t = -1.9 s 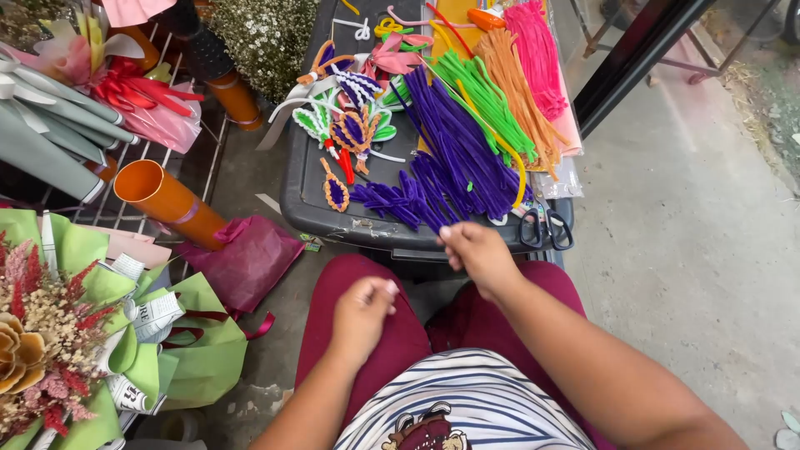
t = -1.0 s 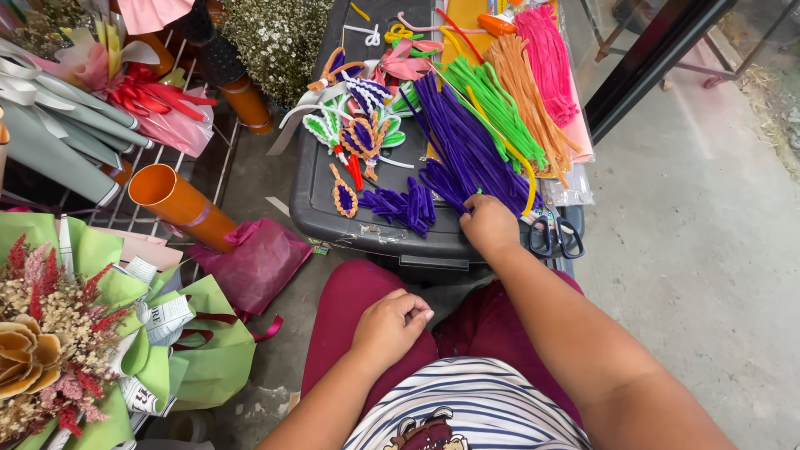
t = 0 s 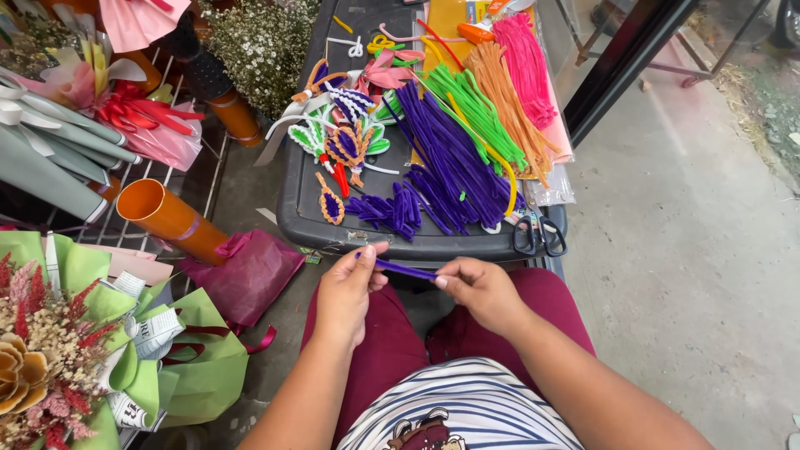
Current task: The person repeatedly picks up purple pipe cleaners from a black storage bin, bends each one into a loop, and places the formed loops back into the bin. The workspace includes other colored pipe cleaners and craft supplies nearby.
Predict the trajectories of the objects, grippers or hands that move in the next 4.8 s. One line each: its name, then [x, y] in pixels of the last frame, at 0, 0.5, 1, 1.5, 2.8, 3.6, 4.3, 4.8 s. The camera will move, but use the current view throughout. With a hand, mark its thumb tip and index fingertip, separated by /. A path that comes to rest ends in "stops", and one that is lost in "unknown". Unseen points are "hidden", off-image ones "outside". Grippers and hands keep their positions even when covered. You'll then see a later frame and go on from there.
purple pipe cleaner: [402, 269] [408, 277] [442, 275] [432, 270] [432, 275] [421, 307] [426, 317] [414, 298]
left hand: [369, 250]/[381, 244] [375, 256]/[381, 248] [419, 309]/[417, 304] [426, 291]/[429, 285] [431, 296]/[430, 295] [443, 323]/[449, 320] [374, 289]/[387, 251] [378, 270]/[395, 271]
right hand: [441, 281]/[438, 279] [452, 291]/[444, 290] [479, 269]/[480, 264] [445, 298]/[441, 292] [443, 314]/[443, 330] [447, 338]/[434, 346] [449, 343]/[451, 352] [434, 322]/[436, 333]

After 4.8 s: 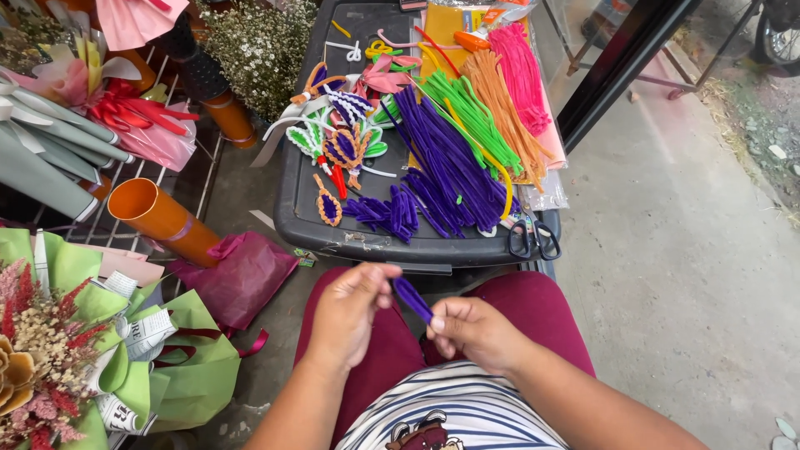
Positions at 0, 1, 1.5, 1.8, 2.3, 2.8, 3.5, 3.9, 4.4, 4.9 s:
purple pipe cleaner: hidden hidden [440, 203] [445, 206] [403, 284] [407, 292] [425, 299] [455, 280] [448, 267] [447, 271]
left hand: [378, 272]/[394, 273] [404, 312]/[409, 308] [404, 311]/[409, 308] [404, 312]/[408, 309] [398, 274]/[409, 268] [381, 269]/[393, 268] [374, 275]/[381, 270] [434, 320]/[437, 314] [444, 294]/[442, 289] [448, 299]/[444, 295]
right hand: [433, 324]/[434, 335] [455, 229]/[448, 227] [468, 226]/[465, 221] [474, 218]/[472, 219] [435, 293]/[431, 291] [453, 323]/[462, 331] [479, 326]/[470, 327] [490, 297]/[485, 302] [457, 301]/[457, 314] [450, 310]/[442, 324]

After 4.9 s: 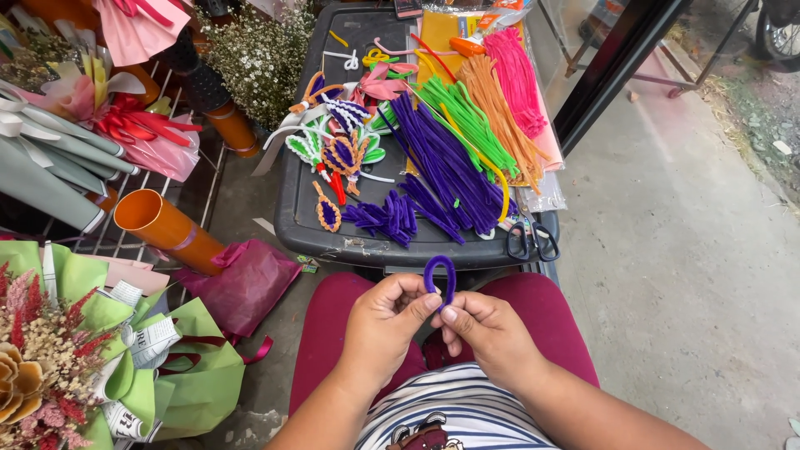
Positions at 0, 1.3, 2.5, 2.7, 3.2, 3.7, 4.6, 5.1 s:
purple pipe cleaner: [440, 273] [423, 313] [387, 258] [376, 218] hidden hidden hidden hidden
purple pipe cleaner: hidden hidden hidden hidden hidden [438, 215] [407, 278] [434, 254]
left hand: [440, 300]/[437, 296] [424, 307]/[434, 308] [368, 265]/[367, 258] [364, 218]/[360, 213] [397, 289]/[393, 268] [396, 291]/[397, 279] [378, 241]/[383, 235] [410, 281]/[407, 268]
right hand: [444, 311]/[437, 325] [453, 334]/[457, 354] [444, 293]/[440, 291] [434, 304]/[431, 301] [443, 253]/[448, 245] [461, 245]/[461, 238] [438, 312]/[433, 306] [462, 284]/[458, 278]

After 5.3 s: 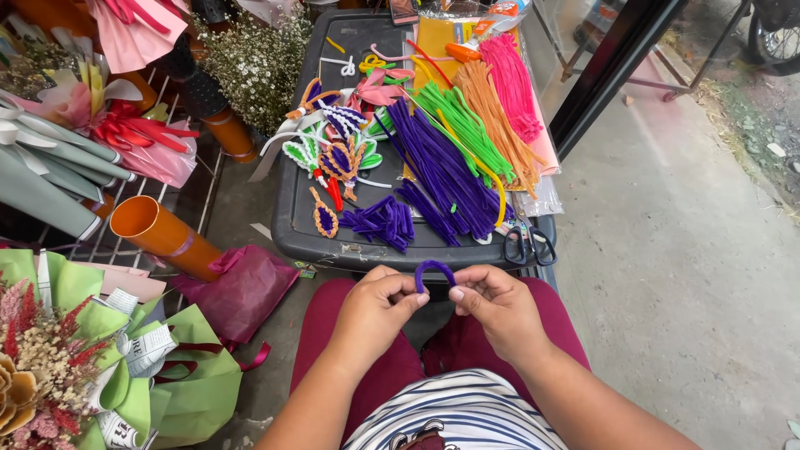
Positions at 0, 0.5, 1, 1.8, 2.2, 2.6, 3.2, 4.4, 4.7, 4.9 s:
purple pipe cleaner: [434, 266] [437, 265] [439, 267] [422, 302] [429, 293] [353, 242] hidden hidden hidden hidden
purple pipe cleaner: hidden hidden hidden hidden hidden hidden hidden [422, 242] [391, 271] [399, 263]
left hand: [423, 300]/[420, 290] [432, 277]/[430, 275] [444, 289]/[437, 282] [427, 300]/[429, 298] [362, 256]/[373, 256] [363, 244]/[365, 234] [389, 251]/[372, 222] [371, 241]/[359, 223] [345, 230]/[357, 225] [358, 238]/[361, 228]
right hand: [455, 292]/[454, 279] [450, 291]/[448, 292] [448, 293]/[451, 313] [451, 326]/[448, 343] [450, 320]/[452, 334] [438, 278]/[437, 264] [434, 254]/[437, 237] [448, 265]/[442, 259] [438, 304]/[431, 302] [440, 303]/[435, 298]

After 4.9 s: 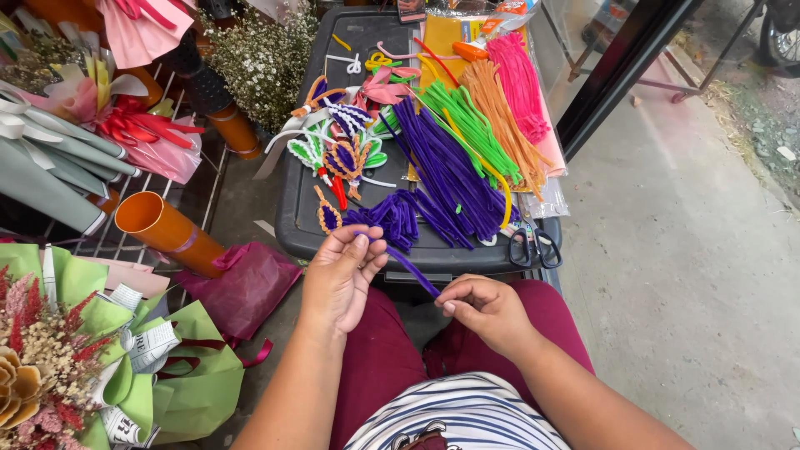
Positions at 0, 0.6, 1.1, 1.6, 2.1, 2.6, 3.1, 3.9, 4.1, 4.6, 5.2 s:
purple pipe cleaner: [404, 264] [407, 264] [420, 259] [444, 245] [440, 254] [442, 254] [440, 260] [431, 290] [430, 291] [432, 290] [369, 233]
left hand: [363, 238]/[366, 228] [361, 231]/[375, 233] [374, 244]/[384, 246] [418, 281]/[423, 266] [430, 278]/[433, 274] [436, 281]/[439, 279] [442, 288]/[442, 285] [436, 285]/[443, 287] [430, 283]/[437, 284] [367, 252]/[389, 241] [349, 243]/[351, 232]
right hand: [445, 305]/[439, 300] [447, 304]/[442, 294] [452, 292]/[449, 286] [470, 273]/[466, 266] [455, 287]/[451, 290] [451, 290]/[445, 296] [453, 299]/[448, 312] [457, 315]/[459, 338] [456, 316]/[458, 336] [453, 317]/[456, 336] [451, 294]/[441, 303]

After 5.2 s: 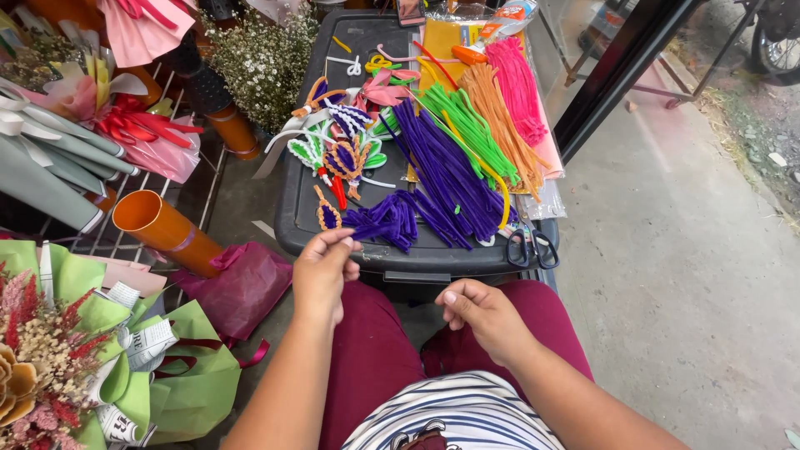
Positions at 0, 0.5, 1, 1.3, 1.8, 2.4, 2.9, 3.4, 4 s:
purple pipe cleaner: hidden hidden hidden [431, 220] [400, 285] [417, 278] [441, 268] [442, 271] [445, 275]
left hand: [348, 242]/[350, 231] [379, 244]/[371, 228] [396, 285]/[399, 274] [391, 282]/[397, 272] [382, 263]/[392, 261] [393, 260]/[403, 259] [390, 268]/[401, 257] [440, 302]/[439, 298] [446, 301]/[443, 300]
right hand: [449, 293]/[439, 302] [438, 301]/[437, 297] [420, 254]/[436, 239] [440, 246]/[438, 235] [431, 313]/[425, 300] [450, 310]/[448, 325] [493, 288]/[485, 291] [457, 296]/[453, 300] [448, 307]/[446, 316]

